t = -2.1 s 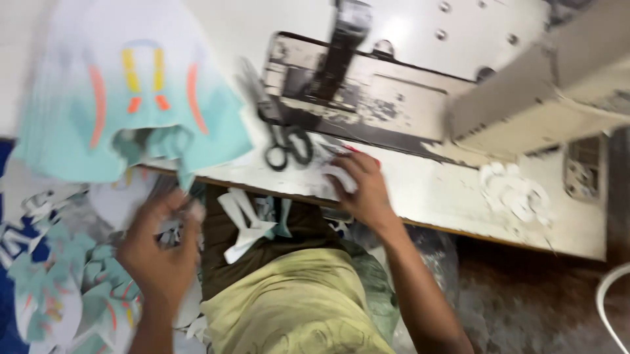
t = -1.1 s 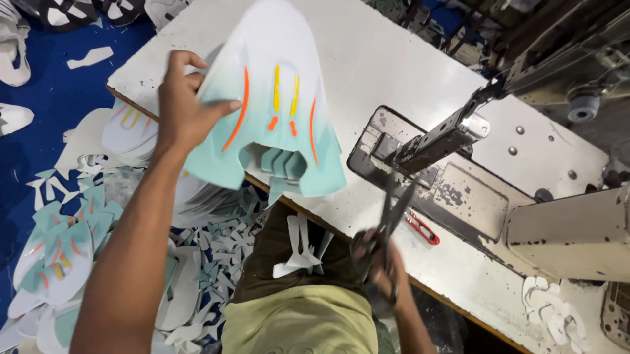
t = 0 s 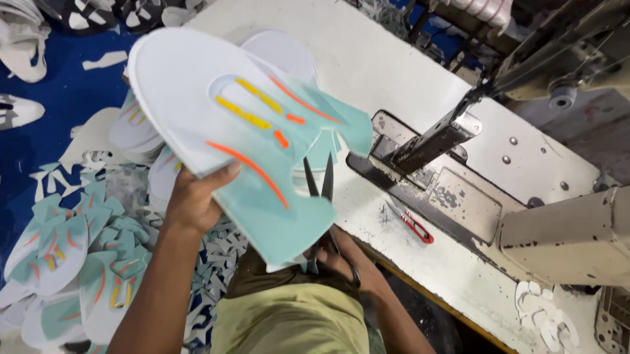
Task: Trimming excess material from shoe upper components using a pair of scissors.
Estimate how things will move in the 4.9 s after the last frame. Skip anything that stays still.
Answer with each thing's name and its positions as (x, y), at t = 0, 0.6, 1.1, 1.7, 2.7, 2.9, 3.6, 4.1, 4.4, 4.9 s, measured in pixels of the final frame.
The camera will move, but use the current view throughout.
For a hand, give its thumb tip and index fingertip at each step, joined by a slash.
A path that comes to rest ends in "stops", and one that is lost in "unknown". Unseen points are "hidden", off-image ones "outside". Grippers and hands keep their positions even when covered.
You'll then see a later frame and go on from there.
black-handled scissors: (323, 211) (342, 187) (355, 184) (345, 196) (348, 211) (345, 212) (337, 220) stops
white and mint shoe upper: (246, 123) (278, 117) (287, 126) (283, 128) (323, 139) (323, 140) (331, 148) (329, 155) (331, 164) (322, 165)
left hand: (238, 165)/(236, 138) (276, 175)/(277, 156) (289, 191)/(293, 179) (283, 190)/(287, 168) (280, 181)/(289, 154) (287, 174)/(291, 144) (285, 168)/(286, 143) (289, 177)/(292, 151) (291, 182)/(298, 150) (294, 178)/(298, 150)
right hand: (319, 256)/(307, 232) (330, 258)/(326, 234) (340, 242)/(327, 234) (335, 228)/(330, 210) (347, 262)/(335, 236) (340, 255)/(333, 239) (335, 267)/(325, 252) (328, 260)/(325, 254) (328, 256)/(328, 249) (333, 249)/(333, 247)

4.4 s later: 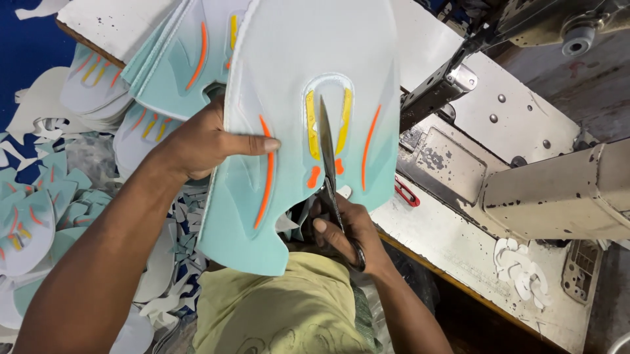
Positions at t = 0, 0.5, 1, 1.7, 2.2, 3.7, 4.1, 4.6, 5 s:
black-handled scissors: (329, 187) (326, 187) (329, 165) (319, 148) (308, 141) (311, 128) (296, 132) (301, 121) (305, 118)
white and mint shoe upper: (315, 128) (305, 129) (305, 145) (299, 155) (309, 160) (316, 125) (303, 113) (287, 111) (278, 109)
left hand: (272, 148)/(278, 113) (275, 143)/(278, 112) (288, 141)/(293, 115) (281, 135)/(284, 105) (266, 137)/(264, 100) (253, 154)/(254, 126) (256, 130)/(251, 107) (256, 121)/(250, 99) (262, 125)/(248, 96)
right hand: (314, 224)/(314, 218) (319, 217)/(319, 215) (315, 220)/(306, 181) (320, 182)/(309, 187) (303, 182)/(298, 186) (320, 197)/(310, 188) (307, 215)/(306, 194) (314, 210)/(311, 190) (323, 200)/(317, 185)

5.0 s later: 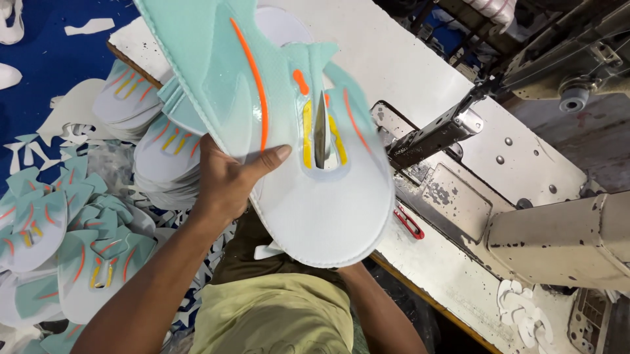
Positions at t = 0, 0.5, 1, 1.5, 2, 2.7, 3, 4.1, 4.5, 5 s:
black-handled scissors: (320, 143) (326, 149) (328, 141) (329, 140) (325, 160) (327, 166) (326, 165) (349, 200) (358, 185) (357, 185)
white and mint shoe upper: (300, 138) (305, 152) (309, 162) (314, 173) (311, 189) (311, 194) (304, 195) (37, 214) (52, 232) (52, 232)
white and mint shoe upper: (281, 28) (281, 28) (281, 28) (281, 28) (281, 28) (281, 28) (281, 28) (281, 28) (284, 73) (295, 55)
left hand: (285, 151)/(274, 125) (290, 169)/(281, 144) (295, 179)/(285, 150) (294, 188)/(287, 154) (277, 191)/(279, 150) (273, 177)/(277, 142) (270, 176)/(274, 145) (74, 208)/(61, 183) (249, 91)/(201, 52) (250, 93)/(215, 57)
right hand: (332, 224)/(327, 208) (330, 203)/(319, 187) (355, 208)/(334, 190) (347, 198)/(332, 172) (346, 200)/(340, 178) (342, 236)/(346, 207) (336, 253)/(343, 219) (334, 230)/(340, 222) (345, 214)/(340, 206) (344, 214)/(341, 208)

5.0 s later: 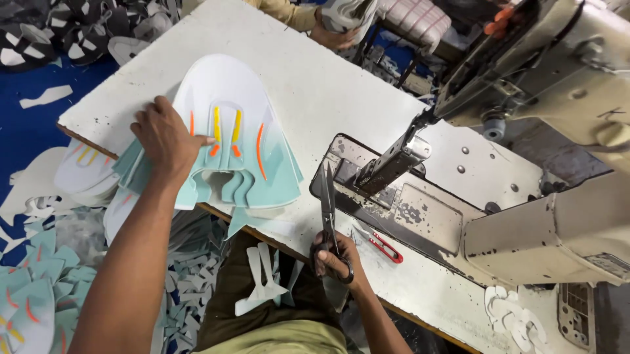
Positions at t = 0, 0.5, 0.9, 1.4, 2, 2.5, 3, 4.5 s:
black-handled scissors: (328, 218) (301, 251) (301, 219) (313, 200) (312, 197) (304, 219) (305, 239) (301, 247)
white and mint shoe upper: (228, 133) (202, 202) (172, 185) (206, 184) (214, 193) (221, 195) (251, 203) (275, 214)
left hand: (210, 140)/(167, 111) (179, 219)/(175, 194) (191, 202)/(188, 175) (224, 212)/(222, 190) (231, 221)/(228, 199) (230, 221)/(228, 195) (229, 215)/(235, 177) (247, 205)/(250, 175)
right hand: (319, 251)/(316, 243) (303, 284)/(295, 268) (302, 288)/(297, 260) (309, 277)/(306, 256) (308, 273)/(306, 256) (291, 263)/(293, 225) (304, 287)/(299, 267) (293, 285)/(295, 280)

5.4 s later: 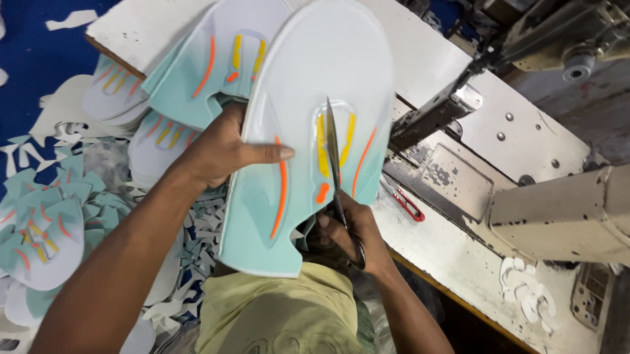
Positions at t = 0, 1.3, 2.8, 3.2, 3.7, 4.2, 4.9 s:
black-handled scissors: (336, 182) (326, 164) (315, 132) (314, 134) (297, 165) (305, 155) (318, 139)
white and mint shoe upper: (315, 143) (307, 160) (320, 169) (323, 164) (323, 168) (323, 142) (299, 130)
left hand: (284, 154)/(286, 125) (289, 143)/(291, 111) (264, 166)/(257, 137) (273, 170)/(265, 146) (253, 169)/(255, 139) (268, 168)/(267, 134) (271, 153)/(258, 118)
right hand: (321, 219)/(319, 209) (306, 214)/(305, 174) (300, 192)/(292, 194) (301, 206)/(294, 210) (323, 227)/(321, 215) (322, 232)/(319, 216) (328, 230)/(325, 213)

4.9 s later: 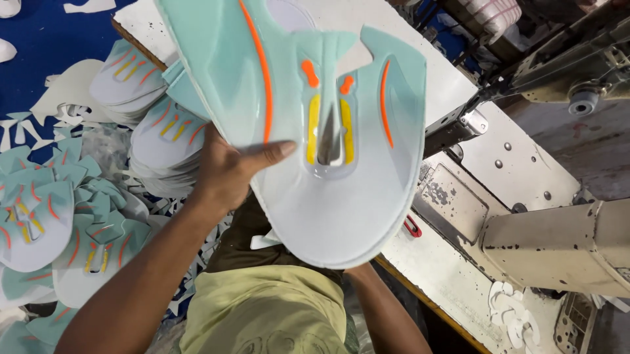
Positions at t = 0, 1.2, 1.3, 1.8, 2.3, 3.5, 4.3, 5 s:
black-handled scissors: (326, 146) (332, 118) (322, 117) (320, 128) (318, 133) (359, 189) (353, 175) (358, 174)
white and mint shoe upper: (320, 133) (301, 142) (288, 138) (293, 149) (278, 171) hidden (52, 196) (52, 196)
white and mint shoe upper: (290, 18) (290, 18) (290, 18) (290, 18) (290, 18) (290, 18) (268, 54) (276, 126)
left hand: (291, 151)/(281, 117) (293, 160)/(278, 121) (285, 163)/(271, 122) (277, 169)/(268, 131) (243, 146)/(249, 111) unknown
right hand: (327, 237)/(325, 220) (314, 213)/(312, 196) (315, 209)/(313, 192) (326, 205)/(327, 187) (330, 215)/(330, 195) (349, 215)/(346, 217) (343, 204)/(336, 199) (344, 202)/(338, 196)

